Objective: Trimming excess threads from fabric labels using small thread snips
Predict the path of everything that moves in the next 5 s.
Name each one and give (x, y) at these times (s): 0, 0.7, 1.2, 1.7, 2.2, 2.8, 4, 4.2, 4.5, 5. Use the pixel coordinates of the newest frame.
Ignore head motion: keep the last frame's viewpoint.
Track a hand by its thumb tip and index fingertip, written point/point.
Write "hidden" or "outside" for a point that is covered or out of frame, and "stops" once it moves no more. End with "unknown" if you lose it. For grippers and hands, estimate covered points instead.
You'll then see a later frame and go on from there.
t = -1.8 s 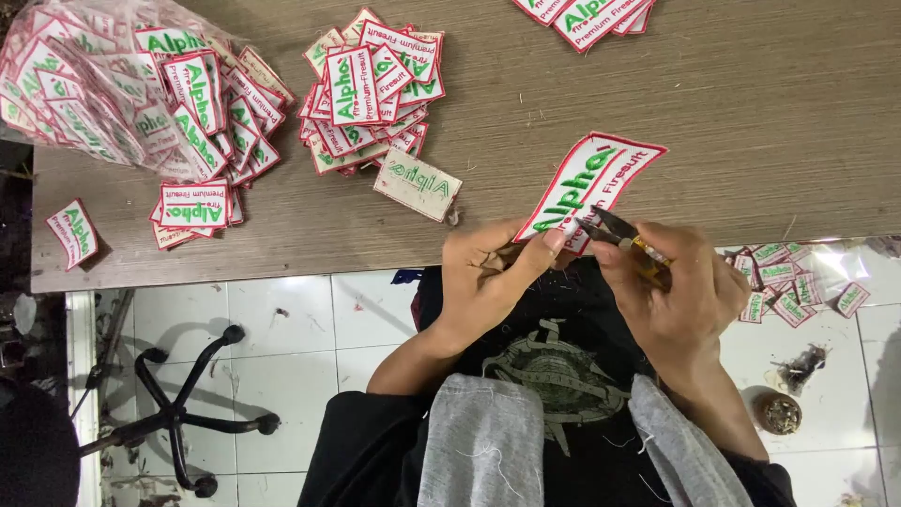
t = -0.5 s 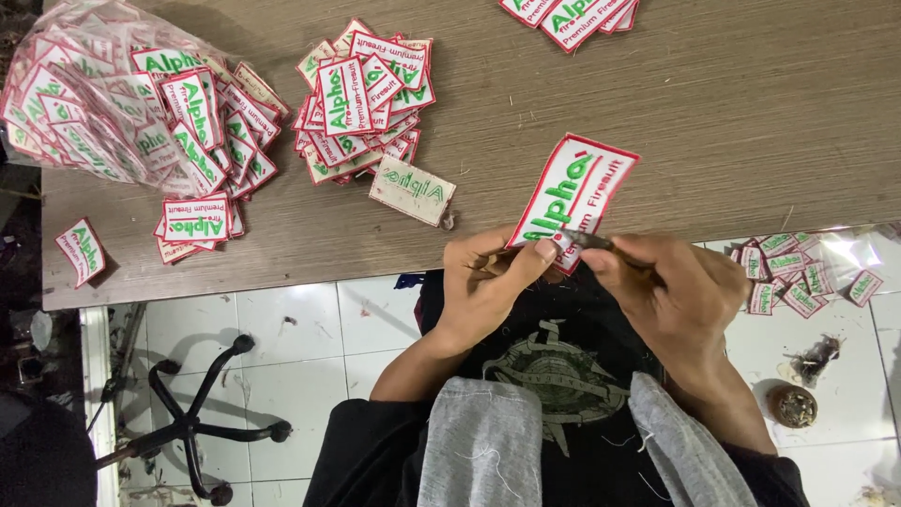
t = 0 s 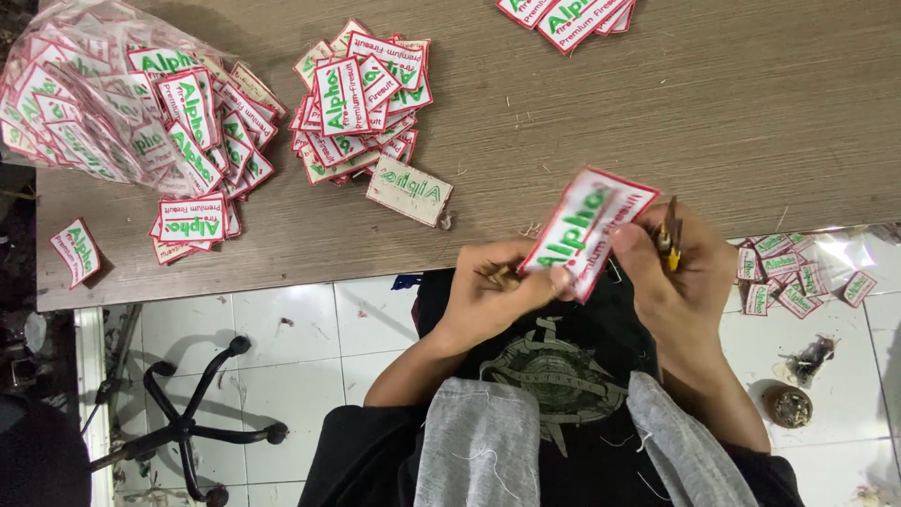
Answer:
yellow-handled thread snips: (670, 239) (607, 250) (612, 244) (608, 243) (603, 248) (638, 226) (597, 238) (597, 238) (606, 240) (596, 251)
red-bordered Alpha fabric label: (587, 232) (572, 233) (574, 227) (566, 230) (561, 236) (561, 252) (550, 233) stops
left hand: (566, 272)/(562, 258) (545, 227)/(547, 215) (553, 222)/(556, 209) (544, 222)/(544, 209) (548, 222)/(551, 212) (538, 229)/(539, 217) (529, 215)/(538, 203) (533, 216)/(541, 206) (541, 216)/(549, 207) (547, 224)/(551, 216)
right hand: (619, 230)/(626, 235) (581, 251)/(615, 239) (581, 243)/(614, 232) (576, 245)/(609, 237) (582, 246)/(608, 251) (595, 243)/(623, 227) (575, 240)/(600, 234) (572, 237)/(597, 233) (585, 242)/(601, 243) (570, 245)/(592, 251)

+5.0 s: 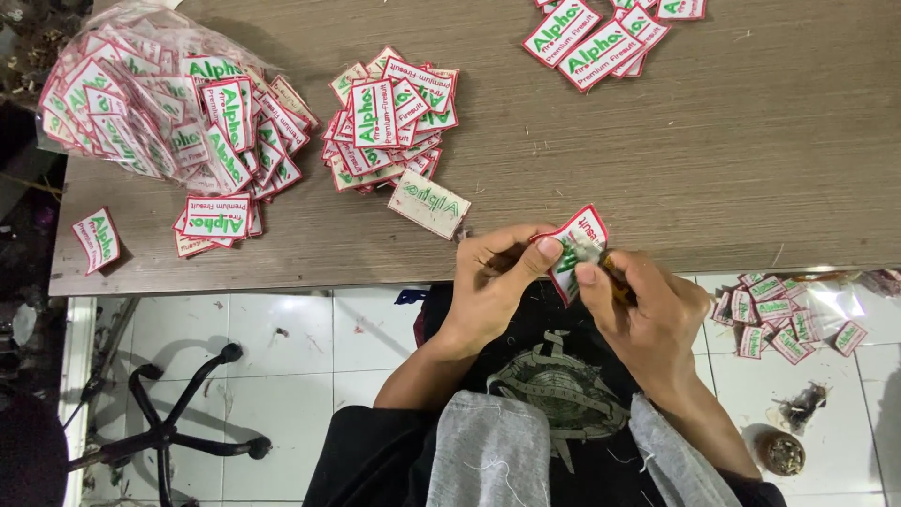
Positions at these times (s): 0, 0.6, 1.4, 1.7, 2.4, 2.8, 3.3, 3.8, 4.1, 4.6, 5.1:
yellow-handled thread snips: (610, 270) (640, 255) (622, 244) (639, 269) (625, 272) (617, 259) (618, 276) (657, 263) (648, 251) (656, 247) (640, 275)
red-bordered Alpha fabric label: (572, 252) (587, 262) (580, 264) (572, 270) (553, 257) (564, 262) (571, 268) (571, 262) (568, 264) (592, 239) (584, 228)
left hand: (569, 239)/(572, 233) (571, 239)/(575, 233) (565, 233)/(567, 223) (583, 260)/(577, 232) (554, 243)/(526, 205) (566, 257)/(532, 224) (567, 258)/(529, 222) (563, 243)/(525, 207) (563, 242)/(527, 210) (538, 238)/(525, 201) (580, 248)/(582, 244)
right hand: (585, 263)/(605, 270) (632, 269)/(630, 252) (627, 252)/(628, 266) (606, 262)/(606, 266) (593, 275)/(624, 277) (599, 263)/(617, 273) (601, 248)/(596, 241) (650, 277)/(644, 253) (625, 261)/(643, 243) (611, 232)/(611, 247) (596, 269)/(606, 280)

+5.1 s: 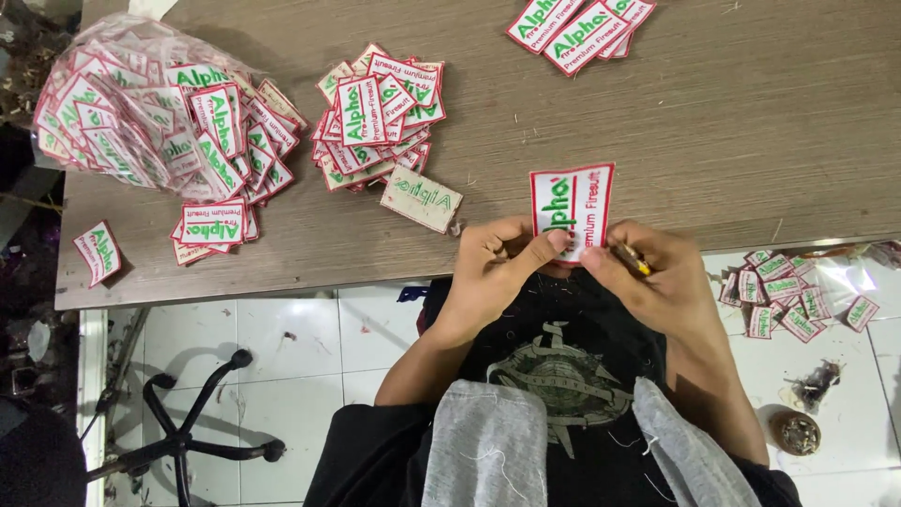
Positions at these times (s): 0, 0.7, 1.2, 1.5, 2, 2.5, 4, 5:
yellow-handled thread snips: (633, 259) (676, 209) (632, 84) (603, 149) (592, 199) (652, 184) (637, 200) hidden
red-bordered Alpha fabric label: (572, 214) (592, 187) (580, 63) (595, 31) stops
red-bordered Alpha fabric label: (421, 199) (421, 199) (421, 199) (422, 196) (534, 200) (591, 176) (556, 167) (534, 203)
left hand: (570, 234)/(573, 231) (586, 309)/(590, 313) (428, 221)/(432, 219) (421, 205)/(380, 195) (525, 235)/(521, 238) (467, 233)/(516, 196) (480, 212)/(503, 221) (513, 194)/(514, 191)
right hand: (589, 255)/(600, 267) (619, 195)/(620, 221) (600, 91)/(602, 109) (574, 150)/(563, 162) (547, 205)/(552, 214) (604, 170)/(609, 215) (599, 189)/(593, 218) (568, 214)/(555, 205)

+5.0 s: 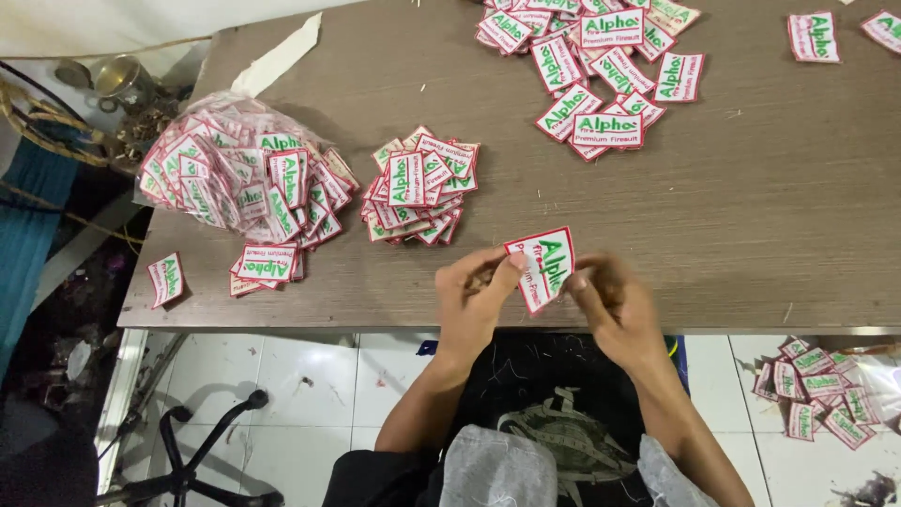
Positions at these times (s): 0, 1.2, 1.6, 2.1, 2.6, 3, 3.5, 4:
yellow-handled thread snips: hidden (597, 276) (588, 287) (620, 251) (600, 263) (614, 273) (611, 268) (623, 290)
red-bordered Alpha fabric label: (543, 268) (530, 302) (525, 316) (535, 243) (520, 252) (521, 261) stops
left hand: (523, 258)/(525, 255) (524, 270)/(531, 238) (528, 284)/(535, 231) (427, 274)/(534, 245) (548, 271)/(542, 280) (540, 289)/(533, 290) (552, 277)/(551, 273) (545, 279)/(537, 285)
right hand: (574, 279)/(563, 271) (576, 284)/(604, 265) (580, 307)/(604, 282) (580, 249)/(575, 264) (625, 267)/(589, 260) (597, 270)/(617, 254) (595, 268)/(613, 249) (597, 295)/(622, 279)

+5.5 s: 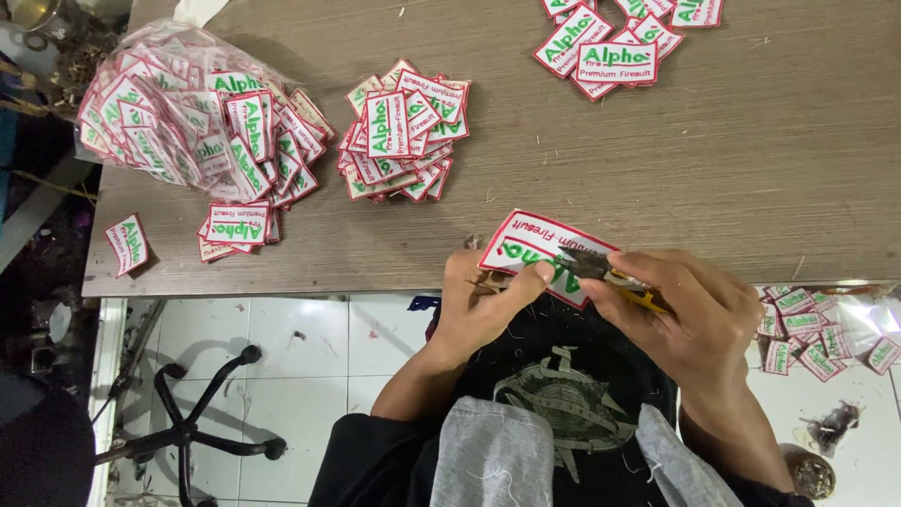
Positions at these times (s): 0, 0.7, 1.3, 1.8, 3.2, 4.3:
yellow-handled thread snips: (615, 279) (706, 235) (639, 270) (607, 272) (769, 203) (630, 289)
red-bordered Alpha fabric label: (546, 258) (562, 259) (561, 261) (551, 266) (561, 291) (552, 247)
left hand: (547, 263)/(505, 296) (557, 261)/(508, 293) (550, 262)/(544, 234) (535, 240)/(534, 244) (541, 256)/(550, 257) (552, 279)/(561, 274)
right hand: (585, 281)/(622, 266) (669, 223)/(644, 232) (592, 253)/(596, 279) (574, 278)/(614, 261) (708, 202)/(700, 217) (622, 296)/(639, 304)

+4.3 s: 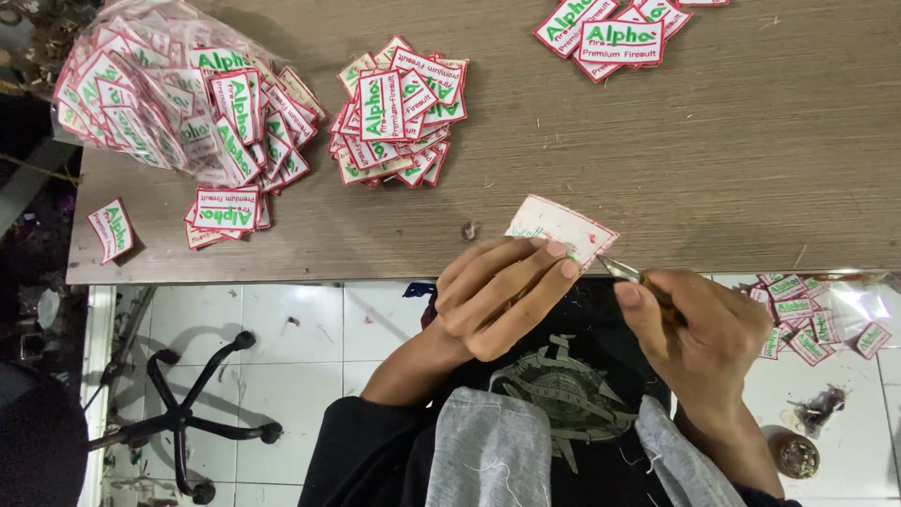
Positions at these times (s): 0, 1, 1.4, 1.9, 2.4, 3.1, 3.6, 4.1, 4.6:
yellow-handled thread snips: (636, 279) (661, 269) (662, 280) (642, 276) (759, 343) (631, 272) (663, 252) (648, 266) (669, 257)
red-bordered Alpha fabric label: (560, 237) (554, 233) (550, 226) (556, 232) (560, 231) (558, 289) (561, 295) (553, 290) (562, 283)
left hand: (559, 270)/(569, 266) (536, 303)/(570, 303) (539, 290)/(564, 288) (535, 293)/(562, 297) (561, 264)/(551, 275) (558, 256)/(553, 215) (564, 262)/(560, 219) (563, 242)/(557, 225) (560, 256)/(565, 241)
right hand: (629, 286)/(645, 294) (614, 257)/(605, 260) (654, 297)/(676, 297) (650, 295)/(660, 289) (700, 319)/(690, 311) (601, 274)/(635, 267) (619, 235)/(628, 245) (642, 269)/(642, 274) (680, 282)/(643, 267)

